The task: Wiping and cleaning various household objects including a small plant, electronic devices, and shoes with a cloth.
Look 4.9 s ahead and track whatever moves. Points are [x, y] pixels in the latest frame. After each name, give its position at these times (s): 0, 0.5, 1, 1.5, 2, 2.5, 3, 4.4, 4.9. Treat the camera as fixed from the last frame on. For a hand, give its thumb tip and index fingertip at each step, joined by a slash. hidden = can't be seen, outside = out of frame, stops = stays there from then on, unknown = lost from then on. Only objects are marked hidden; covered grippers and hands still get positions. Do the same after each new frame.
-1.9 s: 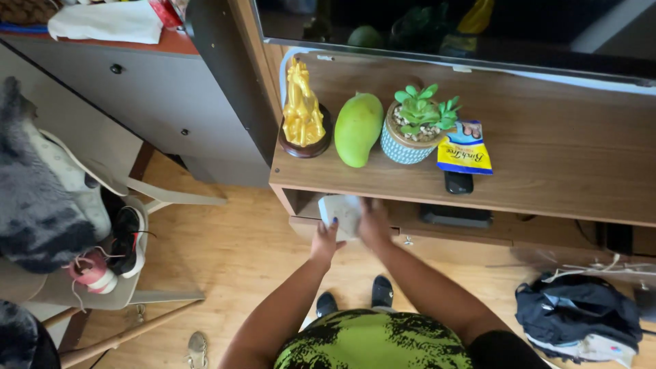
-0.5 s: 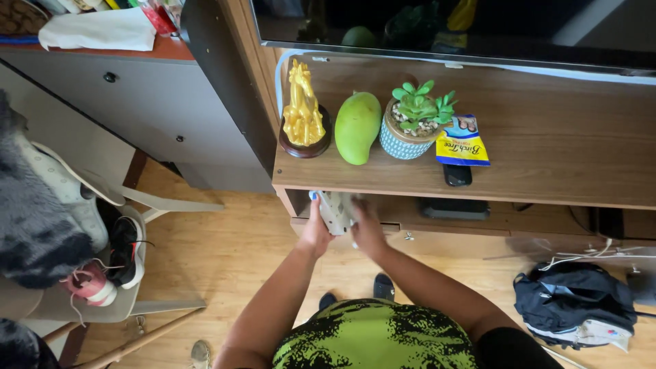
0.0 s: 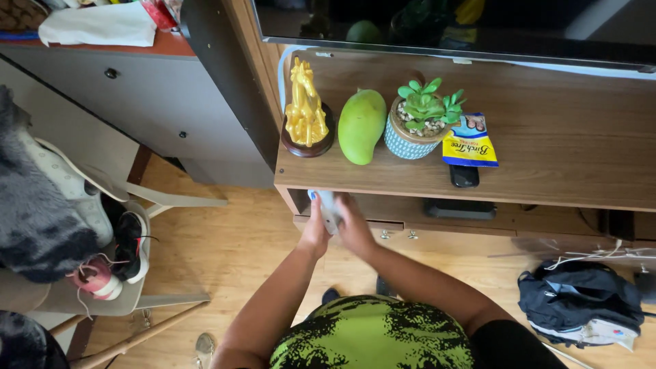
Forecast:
white box-shaped device: [327, 210] [340, 200] [346, 203] [345, 206] [340, 203] [331, 197] [323, 192] stops
white cleaning cloth: [342, 207] [362, 225] [355, 231] [372, 214] [347, 208] [323, 203] [322, 199] [355, 218] [347, 212]
left hand: [315, 186]/[327, 201] [349, 212]/[330, 192] [348, 219]/[332, 191] [340, 217]/[331, 196] [330, 214]/[335, 200] [329, 225]/[330, 209] [326, 225]/[333, 210] [329, 213]/[326, 197] [325, 237]/[319, 215]
right hand: [342, 221]/[337, 193] [362, 201]/[367, 197] [342, 215]/[353, 207] [368, 211]/[373, 194] [344, 209]/[347, 199] [333, 208]/[323, 198] [319, 196]/[319, 206] [357, 202]/[355, 194] [334, 234]/[333, 213]

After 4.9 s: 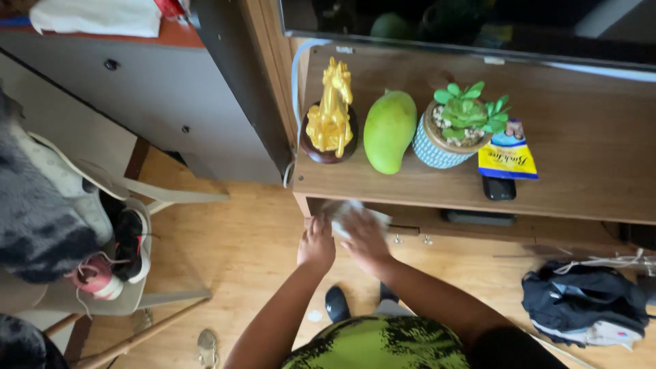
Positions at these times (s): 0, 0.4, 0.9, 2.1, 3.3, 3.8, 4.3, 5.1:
white cleaning cloth: [357, 217] [351, 209] hidden [394, 199] [398, 214] [499, 226] [457, 214] [470, 217]
left hand: [332, 241]/[326, 218] [348, 249]/[341, 223] [382, 220]/[374, 197] [385, 249]/[379, 221] [393, 238]/[389, 225] [457, 213]/[447, 205] [448, 227]/[434, 207] [439, 224]/[429, 211]
right hand: [343, 241]/[342, 218] [344, 230]/[336, 216] [378, 202]/[377, 205] [399, 211]/[394, 189] [401, 226]/[394, 212] [499, 211]/[503, 216] [473, 224]/[464, 213] [469, 223]/[476, 219]

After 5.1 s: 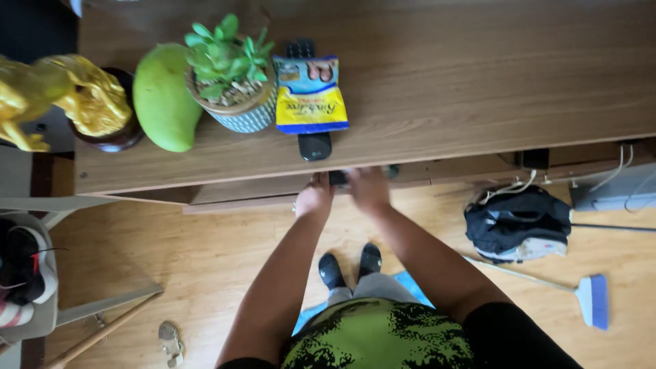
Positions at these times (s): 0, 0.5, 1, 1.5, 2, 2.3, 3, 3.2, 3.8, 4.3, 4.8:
white cleaning cloth: [354, 176] [375, 171] [372, 164] [374, 160] [387, 163] [378, 164] [360, 162] [356, 162] [383, 174] [361, 172] [428, 167]
left hand: [334, 188]/[322, 176] [335, 188]/[326, 166] [341, 183]/[321, 160] [337, 179]/[321, 154] [339, 180]/[323, 155] [336, 181]/[322, 158] [341, 184]/[317, 160] [338, 184]/[316, 160] [342, 181]/[323, 172] [335, 183]/[318, 174] [422, 203]/[427, 186]
right hand: [354, 182]/[360, 177] [368, 170]/[372, 168] [375, 175]/[373, 156] [355, 166]/[358, 147] [360, 176]/[356, 157] [368, 172]/[360, 157] [355, 151]/[353, 147] [340, 165]/[340, 164] [365, 158]/[368, 164] [338, 182]/[330, 167] [423, 186]/[417, 175]

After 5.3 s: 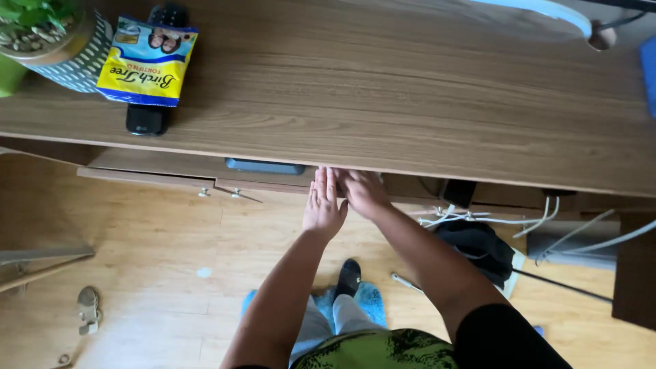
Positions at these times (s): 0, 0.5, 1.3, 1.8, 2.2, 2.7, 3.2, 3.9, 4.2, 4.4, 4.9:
white cleaning cloth: [359, 176] [367, 181] [379, 188] [359, 186] [342, 184] [347, 182] [326, 180] [186, 168] [155, 165] [150, 162] [156, 169]
left hand: [345, 203]/[330, 171] [353, 199]/[326, 170] [379, 222]/[372, 186] [404, 191]/[397, 175] [340, 190]/[340, 176] [341, 206]/[339, 190] [310, 198]/[312, 192] [181, 198]/[172, 169] [154, 196]/[139, 168] [149, 190]/[142, 166] [148, 183]/[151, 168]
right hand: [341, 185]/[333, 168] [340, 195]/[348, 195] [394, 200]/[385, 189] [403, 164]/[404, 163] [341, 191]/[341, 172] [345, 207]/[344, 185] [325, 210]/[318, 190] [188, 205]/[175, 177] [160, 198]/[140, 176] [146, 187]/[139, 178] [156, 190]/[147, 181]

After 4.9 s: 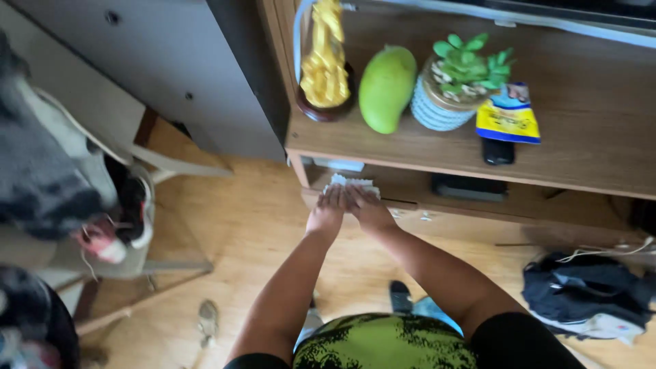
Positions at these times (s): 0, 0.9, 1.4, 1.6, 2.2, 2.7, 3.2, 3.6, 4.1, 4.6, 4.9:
white cleaning cloth: [352, 188] [356, 226] [324, 221] [277, 233] [157, 186] [126, 153] [106, 154] [119, 200] [277, 238] [349, 275] [345, 276]
gray furry mat: [43, 159] [43, 159] [43, 159] [43, 159] [43, 159] [46, 152] [14, 106] [54, 179] [207, 237] [296, 256] [280, 267]
left hand: [338, 201]/[344, 186] [350, 219]/[347, 198] [317, 217]/[310, 203] [279, 235]/[270, 218] [108, 193]/[93, 176] [93, 143]/[79, 136] [62, 148]/[48, 136] [58, 216]/[39, 197] [168, 245]/[187, 238] [200, 257]/[235, 248] [188, 282]/[190, 258]
right hand: [354, 208]/[346, 199] [366, 225]/[363, 215] [325, 233]/[334, 189] [268, 249]/[279, 206] [152, 176]/[158, 162] [118, 146]/[121, 134] [66, 135]/[81, 122] [72, 205]/[95, 186] [245, 215]/[256, 190] [343, 219]/[351, 205] [326, 247]/[347, 211]

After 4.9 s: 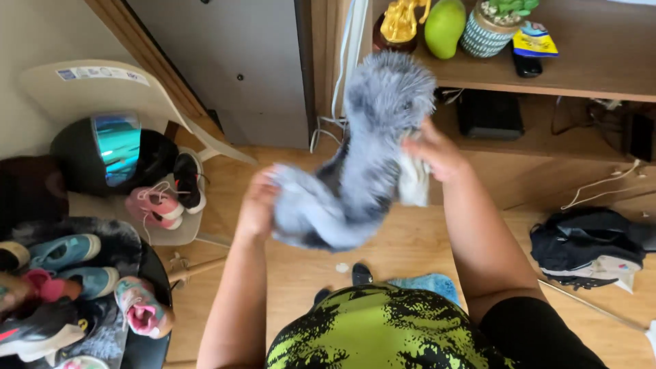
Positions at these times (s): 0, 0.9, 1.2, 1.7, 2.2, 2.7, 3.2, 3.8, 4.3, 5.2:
white cleaning cloth: [413, 174] [386, 174] [395, 186] [596, 223] outside outside outside outside outside outside
gray furry mat: [364, 164] [273, 212] [338, 199] [505, 180] outside outside outside outside outside [652, 83]
left hand: [281, 192]/[282, 172] [150, 227]/[135, 219] [350, 231]/[370, 227] [437, 184]/[449, 186] [562, 165]/[564, 155] [548, 75]/[553, 87] [567, 83]/[546, 45] [604, 85]/[594, 61] [583, 78]/[582, 53] [550, 72]/[538, 40]
right hand: [400, 146]/[410, 124] [377, 158]/[380, 147] [384, 160]/[389, 150] [602, 196]/[618, 186] outside outside outside outside outside outside

